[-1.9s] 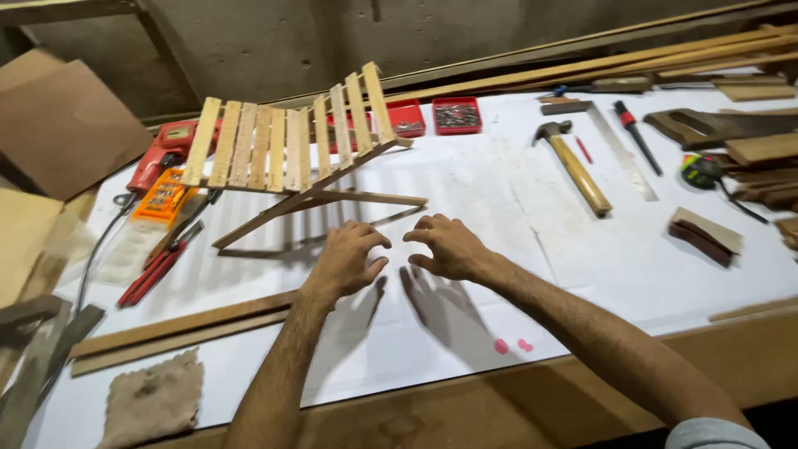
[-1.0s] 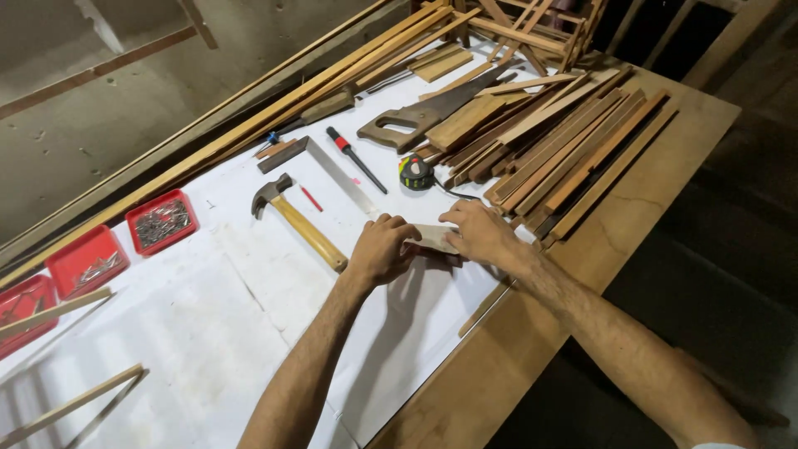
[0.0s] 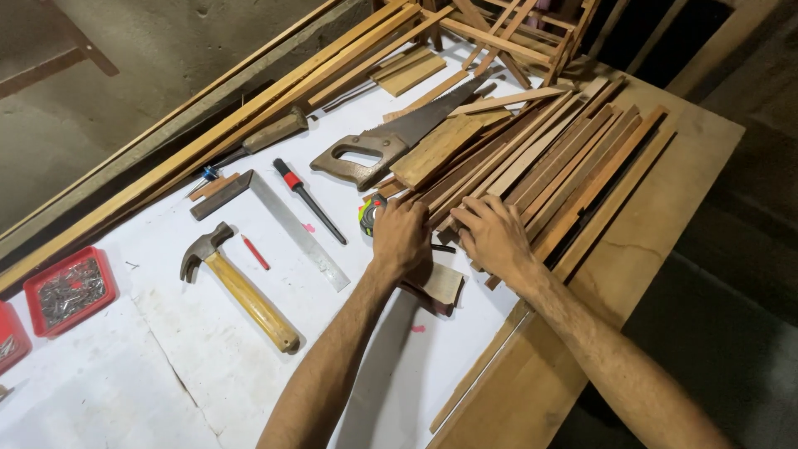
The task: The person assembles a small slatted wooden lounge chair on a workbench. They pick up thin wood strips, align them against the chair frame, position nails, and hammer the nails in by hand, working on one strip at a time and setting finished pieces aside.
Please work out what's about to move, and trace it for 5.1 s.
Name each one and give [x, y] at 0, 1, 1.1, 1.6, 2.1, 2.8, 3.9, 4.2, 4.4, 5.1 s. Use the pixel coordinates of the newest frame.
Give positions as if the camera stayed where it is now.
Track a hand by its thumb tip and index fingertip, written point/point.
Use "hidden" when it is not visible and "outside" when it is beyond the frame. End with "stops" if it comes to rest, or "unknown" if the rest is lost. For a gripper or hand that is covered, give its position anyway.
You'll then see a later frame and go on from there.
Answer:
thin light wood strip: hidden hidden hidden [505, 161] [500, 176] [338, 247] outside outside stops
folded sandpaper: [438, 287] [438, 287] [438, 287] [438, 287] [438, 287] [438, 287] [438, 287] [438, 287] [438, 287] [426, 301]
left hand: [428, 228]/[423, 215] [424, 219]/[423, 204] [422, 219]/[423, 205] [403, 218]/[406, 216] [364, 250]/[369, 247] [303, 364]/[285, 340] outside/[221, 442] [343, 384]/[329, 372] [401, 352]/[387, 337] [423, 341]/[415, 325]
right hand: [462, 235]/[456, 213] [463, 232]/[458, 209] [459, 233]/[458, 209] [467, 214]/[475, 184] [466, 189]/[454, 185] [328, 285]/[322, 293] [242, 416]/[257, 402] [356, 347]/[360, 331] [414, 324]/[418, 303] [429, 332]/[431, 313]

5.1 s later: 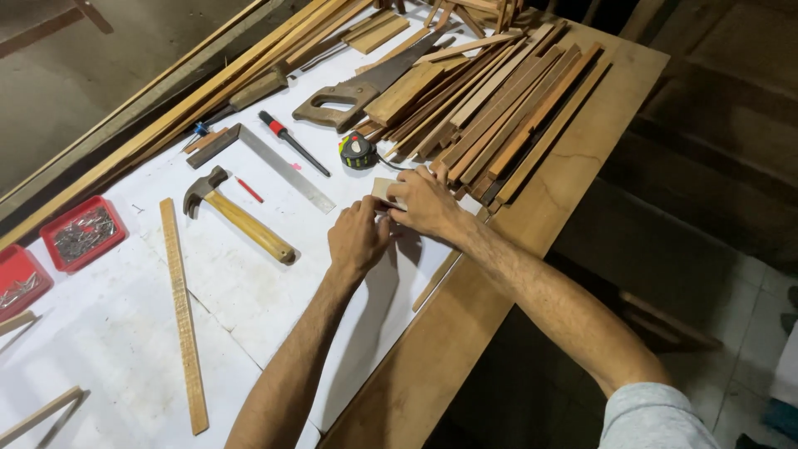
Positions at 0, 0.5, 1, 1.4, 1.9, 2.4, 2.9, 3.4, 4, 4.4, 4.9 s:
thin light wood strip: [182, 312] [182, 312] [182, 312] [193, 305] [211, 298] [206, 280] [212, 283] [214, 303] [197, 309] [198, 311] [218, 322]
folded sandpaper: [389, 195] [352, 215] [243, 283] [215, 261] [195, 206] [189, 188] [189, 189] [193, 198] [202, 227] [208, 268] [224, 285]
left hand: [387, 220]/[380, 208] [344, 245]/[335, 231] [215, 309]/[203, 293] [206, 296]/[187, 274] [215, 265]/[178, 217] [211, 260]/[193, 222] [198, 238]/[188, 215] [196, 250]/[186, 233] [213, 316]/[199, 311] [207, 313]/[192, 309] [195, 328]/[213, 301]
right hand: [393, 216]/[393, 202] [358, 237]/[352, 220] [250, 301]/[235, 293] [219, 286]/[212, 275] [198, 227]/[187, 217] [189, 206]/[187, 196] [191, 206]/[191, 198] [201, 216]/[201, 210] [201, 247]/[200, 238] [207, 293]/[210, 283] [228, 314]/[224, 300]

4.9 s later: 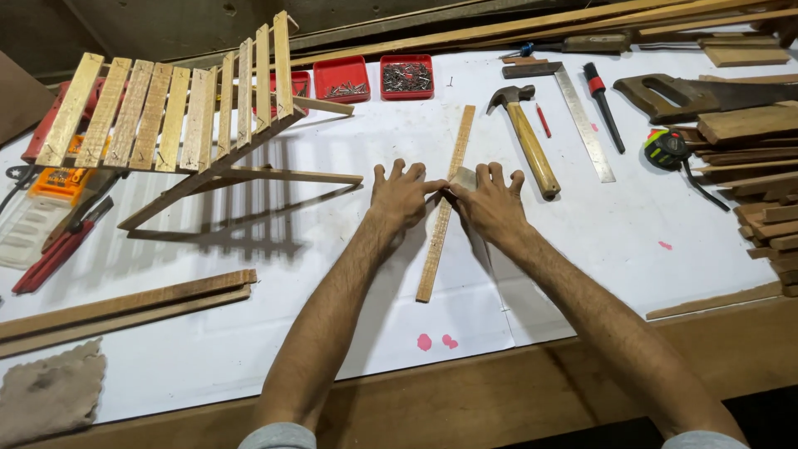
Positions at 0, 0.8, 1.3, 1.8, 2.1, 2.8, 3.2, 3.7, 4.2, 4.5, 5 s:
thin light wood strip: [445, 203] [457, 137] [459, 129] [459, 125] [466, 122] [477, 124] [477, 124] [453, 129] [375, 188] [359, 198] [366, 192]
folded sandpaper: [461, 181] [469, 133] [463, 139] [450, 183] [471, 174] [640, 177] [656, 196] stops
left hand: [424, 196]/[446, 187] [455, 183]/[439, 138] [443, 219]/[430, 187] [451, 209]/[424, 180] [457, 206]/[437, 176] [611, 216]/[603, 196] [572, 186]/[564, 175] [431, 174]/[428, 157] [333, 216]/[333, 203] [307, 220]/[311, 209] [197, 267]/[203, 252]
right hand: [451, 203]/[451, 192] [457, 154]/[457, 144] [460, 159]/[455, 154] [444, 209]/[440, 197] [474, 195]/[472, 180] [629, 197]/[650, 187] [584, 174]/[598, 151] [471, 168]/[454, 138] [405, 181]/[399, 177] [376, 193]/[374, 188] [261, 267]/[248, 251]

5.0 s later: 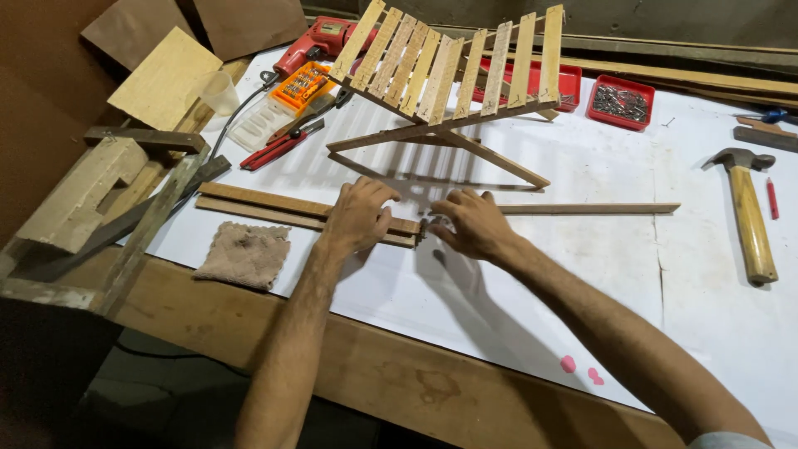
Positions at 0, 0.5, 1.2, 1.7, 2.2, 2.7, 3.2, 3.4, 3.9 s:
thin light wood strip: [549, 210] [549, 210] [549, 210] [549, 210] [567, 231] [566, 239] [582, 232] [586, 232] [574, 231]
brown wood strip: [305, 207] [338, 200] [533, 254] [552, 247] [564, 244] [562, 252] [576, 242] [581, 240] [569, 240]
left hand: [386, 210]/[395, 199] [407, 210]/[408, 203] [618, 261]/[623, 242] [637, 227]/[635, 214] [636, 230]/[634, 221] [642, 243]/[633, 234] [657, 234]/[659, 223] [646, 233]/[654, 227] [629, 232]/[648, 228]
right hand: [433, 233]/[426, 214] [458, 218]/[456, 213] [683, 249]/[677, 240] [688, 256]/[684, 244] [694, 248]/[699, 238] [698, 248]/[701, 237] [718, 246]/[726, 227] [721, 246]/[732, 223] [714, 248]/[715, 228]

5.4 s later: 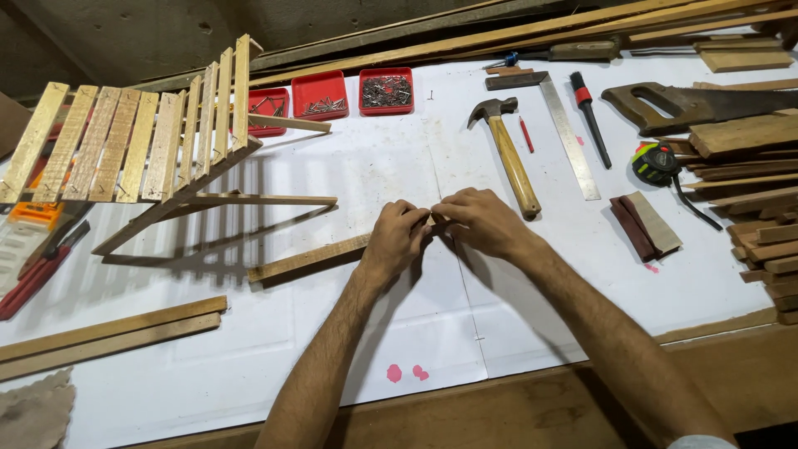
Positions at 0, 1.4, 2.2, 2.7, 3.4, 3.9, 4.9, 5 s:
left hand: [430, 227]/[427, 214] [386, 241]/[388, 226] [343, 259]/[339, 242] [346, 257]/[342, 241] [378, 229]/[380, 224] [377, 233]/[381, 230] [460, 207]/[457, 205] [459, 208]/[457, 205]
right hand: [444, 231]/[433, 209] [422, 232]/[428, 222] [404, 237]/[397, 230] [402, 231]/[401, 233] [401, 238]/[394, 224] [479, 203]/[482, 190] [486, 197]/[493, 196] [487, 198]/[492, 197]

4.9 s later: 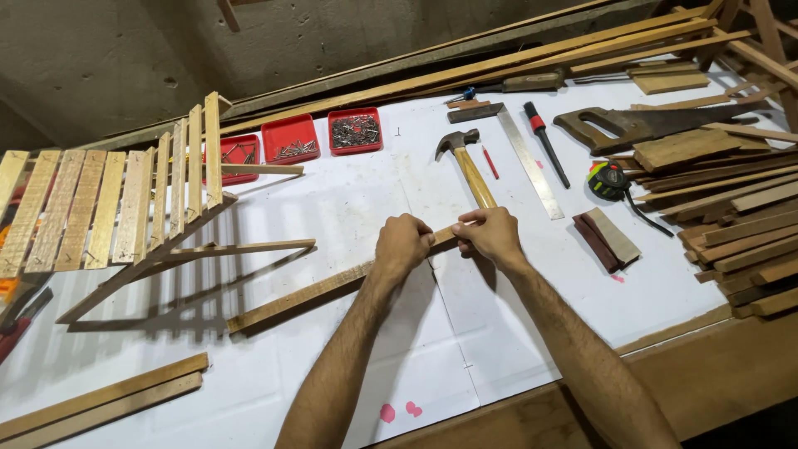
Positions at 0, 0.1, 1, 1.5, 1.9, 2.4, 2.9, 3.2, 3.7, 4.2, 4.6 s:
brown wood strip: [354, 284] [355, 284] [352, 290] [351, 295] [352, 300] [364, 290] [364, 290] [364, 290] [364, 290] [342, 295] [348, 300]
left hand: [432, 236]/[429, 234] [431, 237]/[429, 234] [430, 241]/[430, 237] [426, 248]/[428, 252] [430, 249]/[428, 242] [372, 175]/[369, 172] [341, 131]/[338, 126] [344, 130]/[338, 125] [367, 165]/[363, 158] [412, 248]/[414, 242] [418, 254]/[413, 249]
right hand: [456, 225]/[462, 223] [456, 225]/[462, 224] [458, 223]/[460, 227] [457, 232]/[460, 231] [457, 230]/[460, 222] [394, 172]/[394, 168] [352, 128]/[350, 123] [354, 135]/[352, 129] [370, 138]/[374, 138] [447, 228]/[450, 228] [455, 242]/[457, 242]

